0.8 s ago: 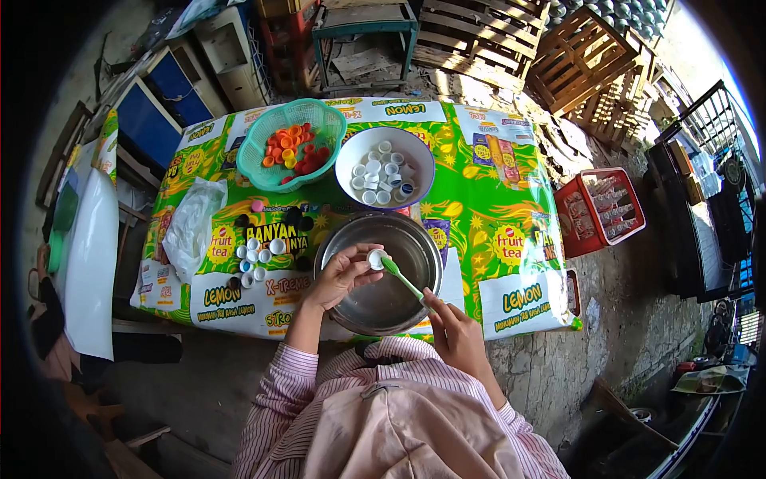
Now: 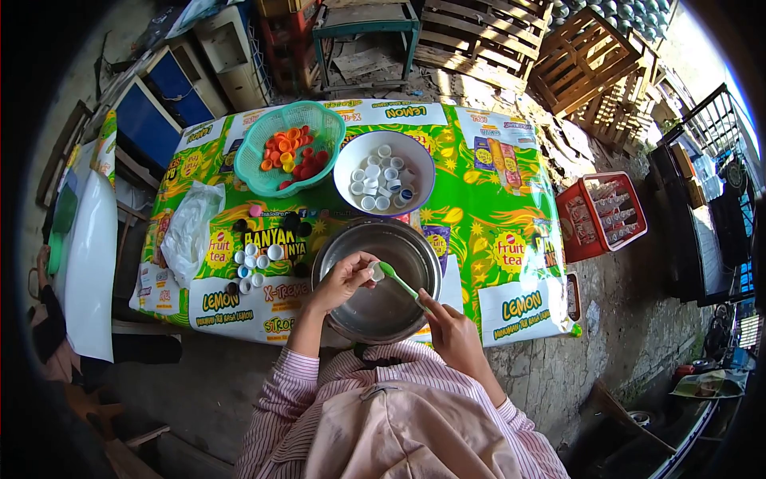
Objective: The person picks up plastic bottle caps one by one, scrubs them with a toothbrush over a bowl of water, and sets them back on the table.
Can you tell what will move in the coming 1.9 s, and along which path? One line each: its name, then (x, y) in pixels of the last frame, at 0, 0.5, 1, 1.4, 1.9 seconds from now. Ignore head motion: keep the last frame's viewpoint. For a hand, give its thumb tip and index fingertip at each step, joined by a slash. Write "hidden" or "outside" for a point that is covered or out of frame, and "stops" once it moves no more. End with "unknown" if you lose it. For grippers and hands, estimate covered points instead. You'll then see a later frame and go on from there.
green toothbrush: (403, 284) (415, 278) stops
white plastic bottle cap: (376, 272) (366, 270) (378, 284) (384, 210) hidden
left hand: (372, 270)/(380, 266) (353, 258)/(377, 266) (385, 293)/(381, 276) (381, 217)/(384, 203) (265, 246)/(259, 231)
right hand: (428, 318)/(422, 290) (440, 317)/(436, 288) (440, 316)/(437, 289) (439, 319)/(436, 294) (438, 314)/(434, 288)

